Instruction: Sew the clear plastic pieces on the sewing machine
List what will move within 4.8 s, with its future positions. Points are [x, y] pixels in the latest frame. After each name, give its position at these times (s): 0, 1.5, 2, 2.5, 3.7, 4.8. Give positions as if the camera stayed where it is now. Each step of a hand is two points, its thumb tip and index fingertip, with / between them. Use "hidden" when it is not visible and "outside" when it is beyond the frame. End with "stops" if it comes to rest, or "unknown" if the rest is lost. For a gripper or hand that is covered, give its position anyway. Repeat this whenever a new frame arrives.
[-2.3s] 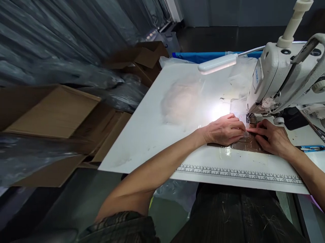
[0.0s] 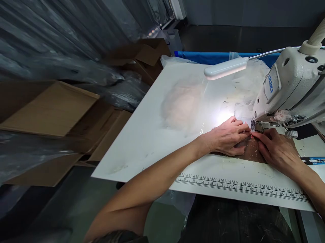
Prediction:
translucent plastic piece: [245, 122] [244, 111] [251, 90] [247, 87] hidden hidden
left hand: [245, 145]/[245, 138] [246, 132]/[250, 124] [259, 98]/[261, 95] [254, 82]/[253, 79] [196, 120]/[196, 124] [234, 134]/[226, 132]
right hand: [259, 141]/[252, 134] [270, 135]/[266, 133] [266, 140]/[261, 135] [264, 142]/[259, 132] [263, 142]/[258, 134] [270, 149]/[272, 151]

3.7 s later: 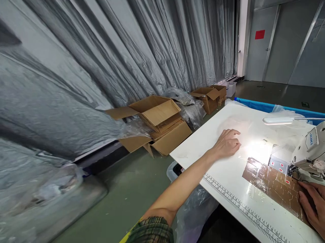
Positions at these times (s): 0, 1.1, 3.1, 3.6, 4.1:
translucent plastic piece: hidden [282, 185] [302, 192] [280, 180] [262, 174]
left hand: [240, 145]/[238, 148] [271, 166]/[263, 162] [284, 208]/[291, 195] [270, 158]/[271, 160] [281, 157]/[271, 161]
right hand: [300, 191]/[295, 181] [307, 194]/[310, 202] [308, 190]/[311, 189] [275, 174]/[276, 172] [282, 199]/[271, 193]

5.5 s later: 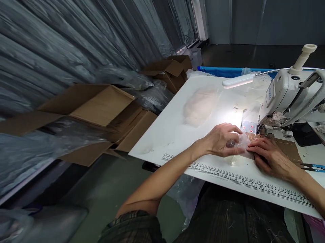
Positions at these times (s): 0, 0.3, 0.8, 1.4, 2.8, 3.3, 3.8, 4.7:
translucent plastic piece: [242, 143] [245, 139] [250, 139] stops
left hand: [245, 150]/[237, 145] [249, 140]/[252, 126] [245, 146]/[242, 146] [246, 145]/[247, 146] [246, 147]/[249, 147] [245, 144]/[244, 146] [249, 146]/[248, 146] [248, 147]/[248, 148]
right hand: [255, 154]/[246, 151] [256, 152]/[248, 147] [262, 146]/[262, 126] [268, 141]/[262, 132] [262, 147]/[252, 139] stops

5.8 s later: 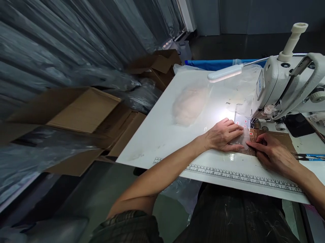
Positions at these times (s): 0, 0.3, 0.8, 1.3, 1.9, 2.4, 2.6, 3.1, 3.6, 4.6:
translucent plastic piece: [242, 137] [242, 137] [243, 137] [246, 131] [244, 126] stops
left hand: [244, 149]/[242, 134] [243, 147]/[242, 136] [246, 148]/[246, 131] [247, 139]/[246, 128] [247, 133]/[246, 126] [246, 134]/[248, 124] [246, 135]/[248, 125] [244, 139]/[243, 142] stops
right hand: [257, 150]/[246, 143] [257, 149]/[246, 143] [257, 149]/[246, 143] [256, 145]/[246, 139] [257, 141]/[247, 135] [258, 140]/[247, 134] [258, 140]/[248, 135] [260, 138]/[248, 134] [258, 139]/[249, 135] [257, 140]/[249, 136]

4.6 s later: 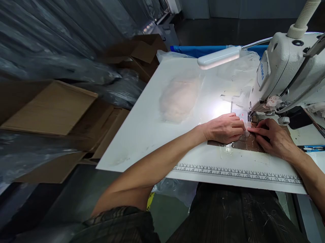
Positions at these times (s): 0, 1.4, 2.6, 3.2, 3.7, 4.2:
translucent plastic piece: [243, 122] [243, 115] [240, 108] [239, 103] [242, 82] [244, 73]
left hand: [242, 133]/[241, 136] [239, 137]/[243, 134] [243, 133]/[242, 122] [241, 125]/[246, 116] [250, 85]/[252, 83] [252, 74]/[251, 75]
right hand: [256, 134]/[247, 130] [254, 133]/[247, 127] [261, 125]/[253, 125] [263, 125]/[262, 122] [260, 131]/[255, 123] [260, 133]/[255, 124]

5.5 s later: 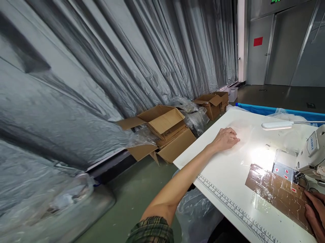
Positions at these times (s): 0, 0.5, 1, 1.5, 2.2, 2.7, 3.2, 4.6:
translucent plastic piece: hidden [239, 133] [261, 177] [284, 199] [298, 200] [279, 187] [279, 179] [286, 184]
left hand: [239, 141]/[237, 142] [242, 124]/[242, 125] [266, 168]/[261, 167] [280, 180]/[279, 176] [307, 205]/[295, 202] [283, 167]/[278, 167] [288, 155]/[288, 155] [286, 189]/[283, 187]

